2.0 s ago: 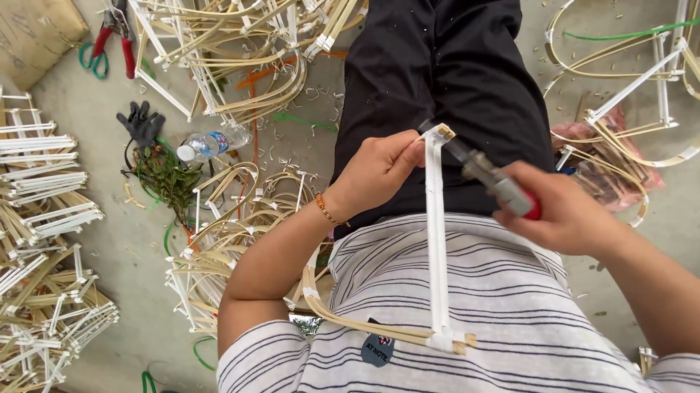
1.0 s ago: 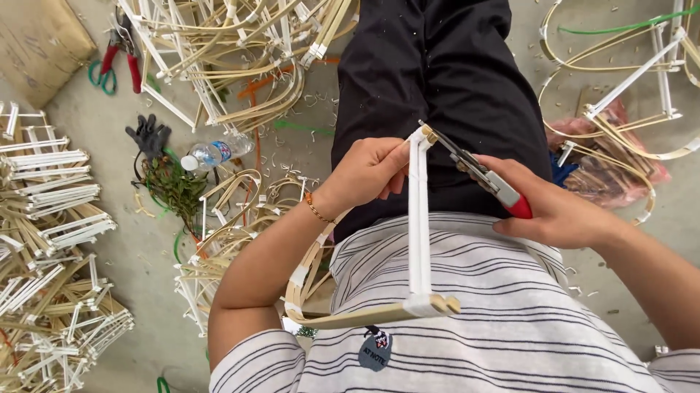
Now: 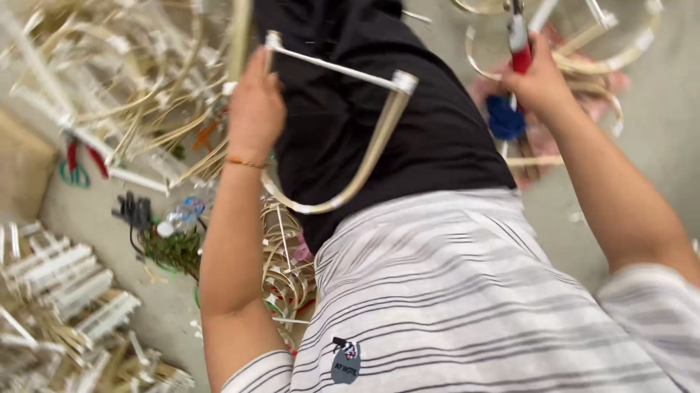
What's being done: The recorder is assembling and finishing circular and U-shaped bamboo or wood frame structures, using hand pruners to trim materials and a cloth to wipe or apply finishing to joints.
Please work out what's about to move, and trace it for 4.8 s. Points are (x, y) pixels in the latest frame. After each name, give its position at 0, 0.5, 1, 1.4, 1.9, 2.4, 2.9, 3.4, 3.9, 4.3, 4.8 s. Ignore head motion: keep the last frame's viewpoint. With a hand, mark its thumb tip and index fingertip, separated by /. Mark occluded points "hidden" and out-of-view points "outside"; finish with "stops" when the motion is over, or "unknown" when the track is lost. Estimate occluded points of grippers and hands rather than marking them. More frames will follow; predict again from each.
red-handled pruning shears: (518, 33) (584, 84) stops
blue cloth: (504, 117) (505, 119) (447, 117) (367, 43) (383, 116) (349, 120) (361, 60) (362, 39) (336, 111) (326, 65) (316, 110)
U-shaped bamboo frame with white crossbar: (334, 126) (341, 110) (310, 117) (377, 107) (351, 76) (404, 126) (395, 93) (399, 88) (337, 119) (372, 142) (356, 151)
left hand: (278, 80)/(273, 61) (300, 167)/(272, 137) (334, 156)/(335, 123) (349, 173)/(347, 134) (293, 150)/(281, 124) (341, 155)/(345, 126) (354, 167)/(357, 133) (355, 169)/(363, 150) (345, 146)/(356, 128) (350, 160)/(359, 142) (343, 145)/(353, 130)
right hand: (500, 92)/(515, 46) (502, 134)/(515, 120) (456, 113)/(458, 90) (343, 62)/(365, 38) (385, 69)/(399, 84) (358, 107)/(354, 98) (364, 59)/(393, 38) (349, 71)/(379, 56) (344, 110)/(344, 93) (336, 88)/(353, 73) (336, 109)/(347, 102)

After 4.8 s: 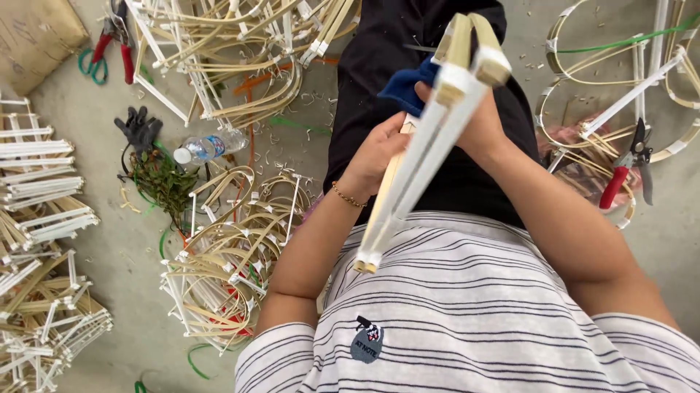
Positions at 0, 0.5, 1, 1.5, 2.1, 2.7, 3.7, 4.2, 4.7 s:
blue cloth: (409, 86) (573, 173) stops
U-shaped bamboo frame with white crossbar: (429, 142) (390, 89) (417, 81) (391, 77) outside outside hidden hidden hidden
U-shaped bamboo frame with white crossbar: (645, 111) (645, 111) (645, 111) (645, 111) (645, 111) (528, 92) (413, 93) (406, 98) (411, 119)
left hand: (414, 132)/(428, 121) (393, 136)/(411, 132) (339, 94)/(329, 53) (298, 71)/(292, 43) (388, 114)/(351, 63) (380, 73)/(371, 51) (373, 102)/(376, 94) (370, 100)/(376, 96) (348, 65)/(345, 44)
right hand: (426, 94)/(435, 91) (556, 131)/(579, 92) (460, 88)/(453, 113) (470, 139)/(458, 132) (522, 96)/(536, 83) (518, 150)/(510, 121) (446, 135)/(479, 82) (436, 154)/(460, 112) (445, 171)/(479, 121)

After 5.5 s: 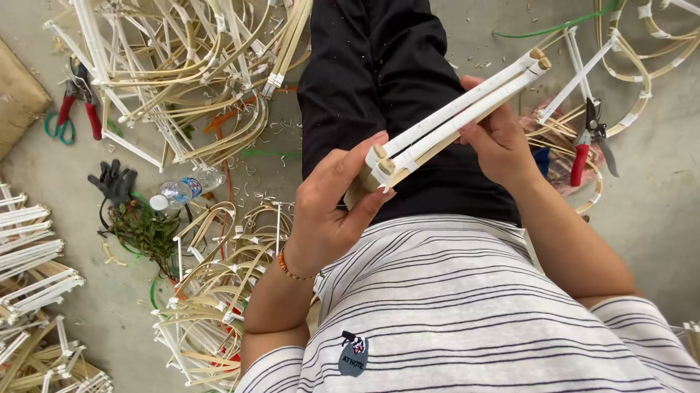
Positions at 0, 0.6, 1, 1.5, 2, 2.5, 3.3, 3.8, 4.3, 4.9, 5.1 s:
blue cloth: (541, 162) (541, 162) (533, 158) (529, 146) (446, 62) (433, 68) (396, 85) (481, 5) (409, 84) (417, 85) (382, 82)
U-shaped bamboo frame with white crossbar: (448, 131) (420, 112) (418, 112) (412, 75) (414, 64) (414, 62) (400, 51) (434, 59) (439, 58) (365, 104) (363, 125)
left hand: (390, 190)/(378, 140) (352, 151)/(341, 121) (340, 165)/(332, 145) (318, 129)/(327, 104) (345, 135)/(352, 129) (366, 140)/(368, 133) (350, 138)/(372, 134) (384, 147)/(395, 151) (385, 145)/(395, 149) (369, 114)/(356, 130) (370, 147)/(354, 103)
right hand: (463, 121)/(467, 82) (469, 126)/(491, 77) (523, 161)/(545, 159) (544, 127)/(546, 124) (431, 93)/(438, 33) (427, 89)/(418, 61) (403, 124)/(384, 75) (487, 51)/(465, 3) (457, 113)/(417, 73) (399, 128)/(400, 46) (395, 104)/(396, 74)

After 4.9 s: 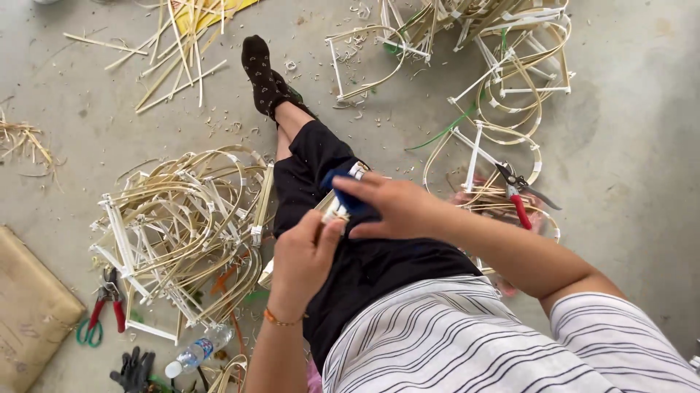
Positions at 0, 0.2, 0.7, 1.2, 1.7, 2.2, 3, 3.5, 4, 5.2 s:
blue cloth: (348, 191) (333, 196) (359, 216) (373, 198) (355, 153) (329, 153) (450, 202) (441, 220) stops
U-shaped bamboo frame with white crossbar: (328, 213) (332, 228) (308, 230) (378, 174) (380, 169) (358, 169) (323, 157) (342, 224) (335, 222) (299, 228)
left hand: (329, 218)/(326, 232) (332, 237)/(315, 212) (313, 249)/(344, 225) (337, 223)/(357, 211) (336, 233)/(352, 219) (298, 219)/(341, 201) (284, 207)/(299, 213) (288, 220)/(286, 199) (263, 222)/(248, 207) (226, 229)/(235, 216)
right hand: (355, 222)/(337, 173) (352, 209)/(347, 189) (350, 193)/(345, 201) (379, 178)/(369, 181) (365, 184)/(354, 170) (354, 187)/(334, 168) (444, 205)/(436, 187) (376, 191)/(366, 185) (368, 206)/(359, 197) (356, 269)/(350, 245)

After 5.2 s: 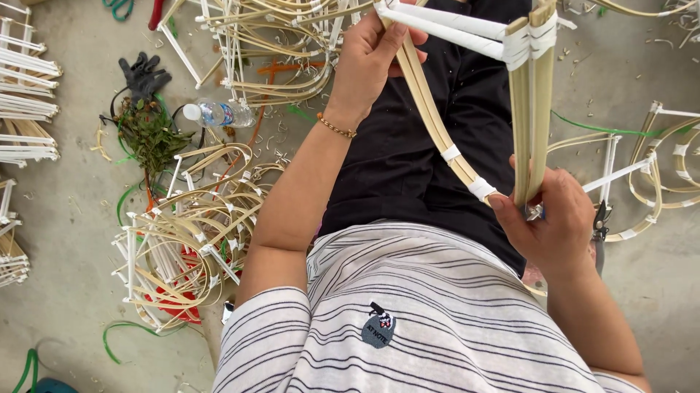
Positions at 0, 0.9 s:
U-shaped bamboo frame with white crossbar: (481, 98) (670, 131)
left hand: (400, 23)/(415, 16) (590, 188)/(645, 103)
right hand: (491, 191)/(517, 165) (570, 130)/(545, 120)

